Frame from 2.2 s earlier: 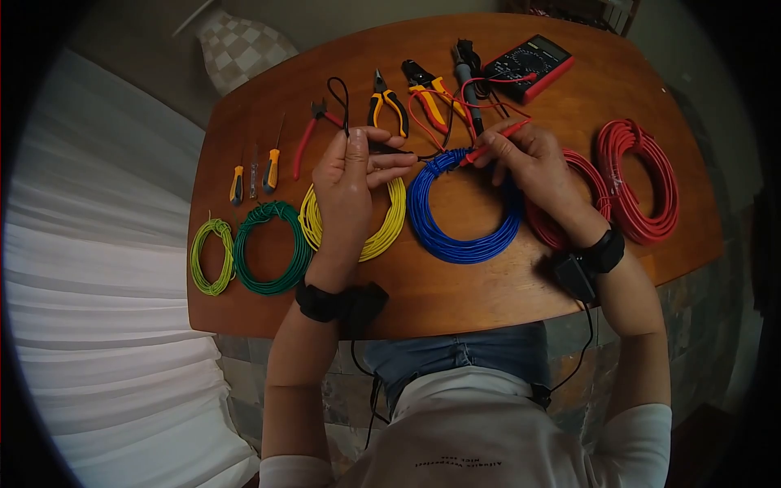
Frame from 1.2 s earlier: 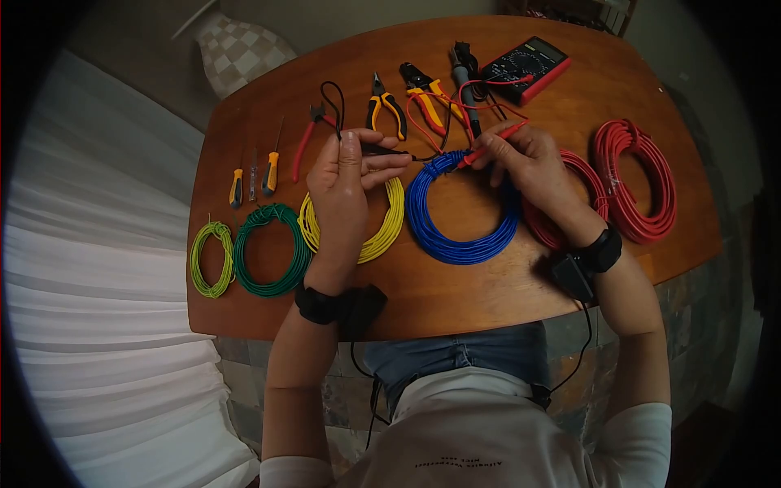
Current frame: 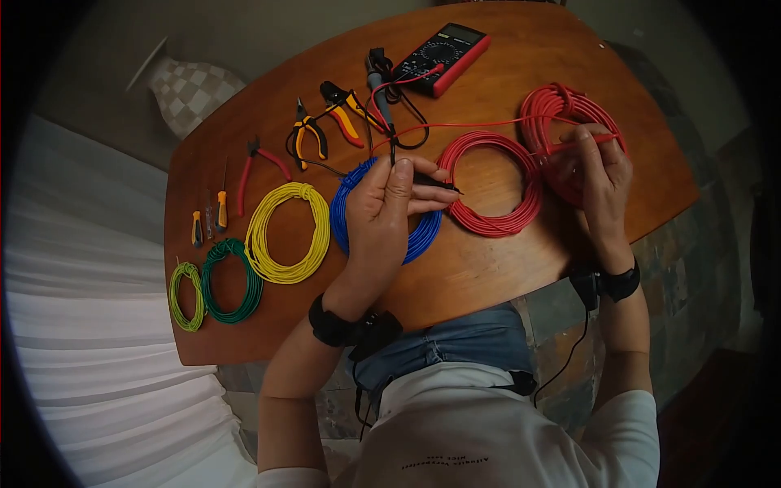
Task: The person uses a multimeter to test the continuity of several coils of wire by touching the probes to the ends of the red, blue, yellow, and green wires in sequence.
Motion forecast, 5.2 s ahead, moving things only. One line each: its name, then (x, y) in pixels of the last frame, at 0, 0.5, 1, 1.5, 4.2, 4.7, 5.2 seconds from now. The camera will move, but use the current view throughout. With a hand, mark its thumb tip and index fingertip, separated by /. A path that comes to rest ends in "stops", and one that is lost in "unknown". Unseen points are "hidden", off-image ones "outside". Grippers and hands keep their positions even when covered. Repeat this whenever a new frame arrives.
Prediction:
red multimeter probe: (581, 143) (589, 163) (600, 162) (601, 162) (598, 162) (599, 162) (605, 166)
right hand: (582, 130)/(566, 136) (593, 149)/(581, 156) (602, 150)/(592, 156) (602, 150)/(592, 156) (603, 151)/(593, 155) (603, 152)/(593, 157) (613, 152)/(600, 159)

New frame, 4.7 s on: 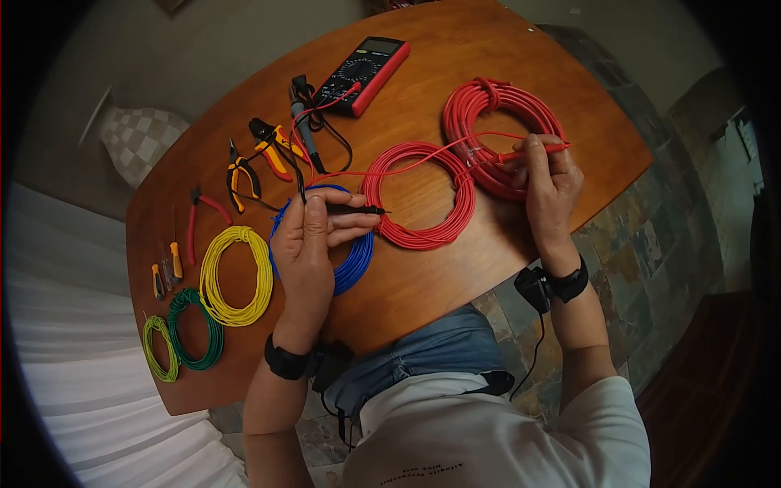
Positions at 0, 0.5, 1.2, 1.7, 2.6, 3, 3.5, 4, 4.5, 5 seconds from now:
black multimeter probe: (344, 209) (342, 208) (495, 147) (485, 137) (464, 119) (497, 151) (490, 144) (483, 136) (493, 151) (496, 152)
red multimeter probe: (530, 151) (536, 153) (556, 66) (555, 73) (572, 70) (561, 73) (554, 73) (566, 70) (560, 72) (554, 72)
left hand: (310, 197)/(343, 196) (309, 197)/(341, 195) (478, 130)/(499, 139) unknown
right hand: (531, 139)/(523, 147) (542, 137)/(530, 147) (560, 51)/(547, 60) (559, 59)/(546, 69) (578, 59)/(563, 64) (566, 61)/(551, 69) (557, 59)/(545, 69) (572, 58)/(557, 65) (565, 60)/(551, 69) (554, 59)/(544, 70)

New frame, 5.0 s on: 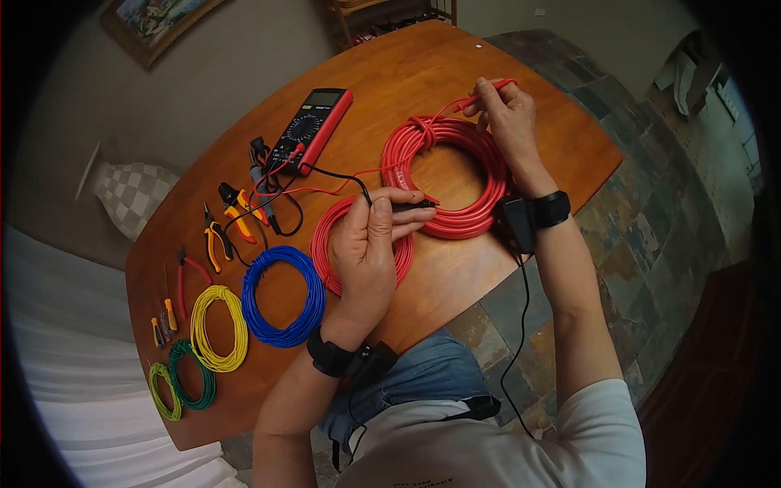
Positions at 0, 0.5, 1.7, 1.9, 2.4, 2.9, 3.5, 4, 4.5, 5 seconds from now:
black multimeter probe: (404, 206) (379, 197) (402, 208) (402, 207) (270, 225) (265, 261) (270, 269) (272, 271) (261, 269) (250, 266)
red multimeter probe: (483, 94) (521, 84) (479, 93) (477, 93) (455, 130) (445, 173) (441, 176) (441, 176) (441, 176) (452, 167)
left hand: (380, 198)/(408, 197) (354, 194)/(386, 187) (377, 200)/(407, 197) (379, 198)/(407, 195) (240, 219)/(273, 210) (235, 258)/(265, 249) (240, 259)/(270, 253) (244, 258)/(273, 255) unknown
right hand: (481, 80)/(474, 94) (524, 71)/(509, 79) (473, 81)/(470, 91) (468, 84)/(466, 94) (465, 111)/(449, 124) (440, 160)/(434, 173) (438, 158)/(432, 172) unknown

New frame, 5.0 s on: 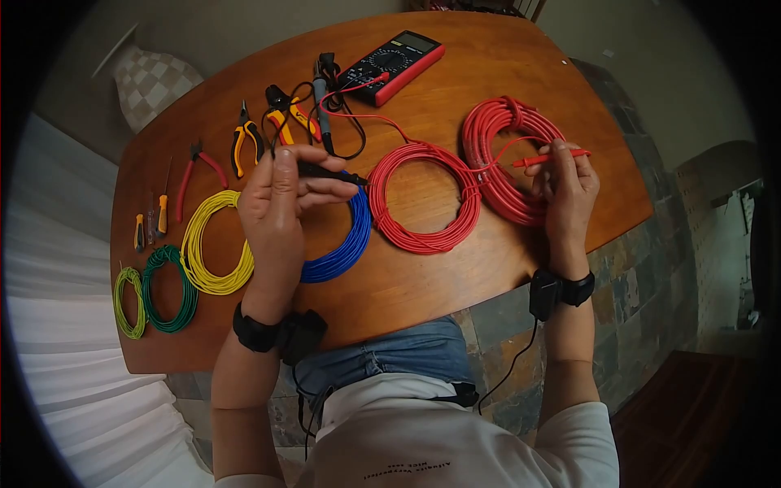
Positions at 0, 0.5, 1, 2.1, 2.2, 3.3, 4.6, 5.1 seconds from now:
black multimeter probe: (321, 172) (347, 184) (346, 187) (228, 164) (223, 172) (217, 187) stops
red multimeter probe: (549, 157) (537, 160) hidden (476, 109) (423, 110) (320, 158) stops
left hand: (285, 150)/(325, 156) (318, 160)/(351, 169) (320, 160)/(352, 172) (195, 149)/(231, 147) (193, 155)/(226, 154) (194, 172)/(222, 173) stops

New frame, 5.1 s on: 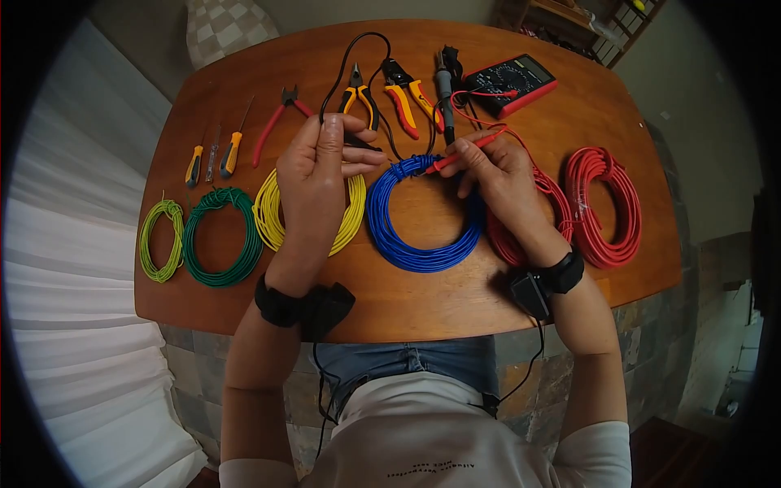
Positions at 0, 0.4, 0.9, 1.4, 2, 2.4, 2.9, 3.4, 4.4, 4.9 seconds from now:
black multimeter probe: (354, 140) (355, 142) (360, 144) (242, 130) (210, 181) (202, 191) stops
red multimeter probe: (464, 151) (464, 151) (464, 151) (471, 133) (358, 134) stops
left hand: (337, 117)/(363, 128) (335, 116)/(361, 127) (343, 120)/(369, 131) (214, 111)/(247, 112) (183, 164)/(211, 164) (172, 175)/(201, 171) (175, 177)/(205, 175) unknown

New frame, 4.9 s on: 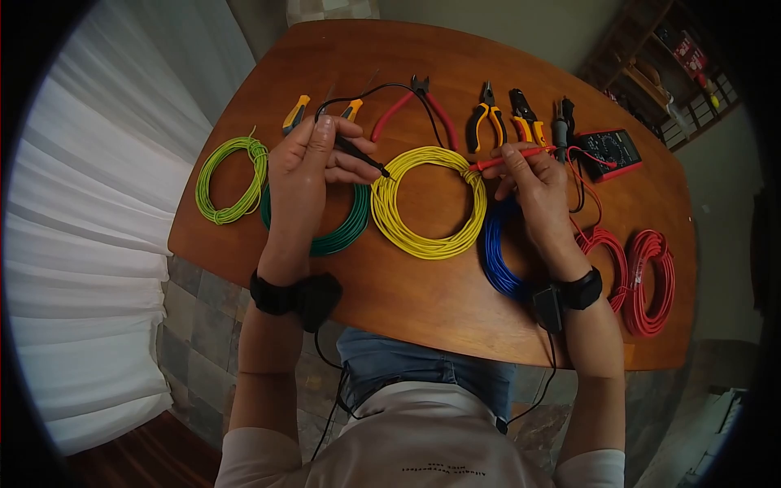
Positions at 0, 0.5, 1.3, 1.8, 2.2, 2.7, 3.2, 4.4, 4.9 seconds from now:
black multimeter probe: (351, 149) (352, 150) (302, 124) (251, 121) stops
red multimeter probe: (508, 159) (507, 158) (523, 144) (355, 119) (350, 125) hidden hidden (349, 126) (350, 126)
left hand: (323, 117)/(355, 131) (328, 118)/(359, 134) (276, 97)/(309, 108) (235, 102)/(257, 107) (226, 104)/(249, 107) stops
right hand: (510, 146)/(497, 155) (507, 146)/(495, 156) (524, 133)/(507, 134) (348, 112)/(346, 126) (344, 118)/(343, 127) unknown

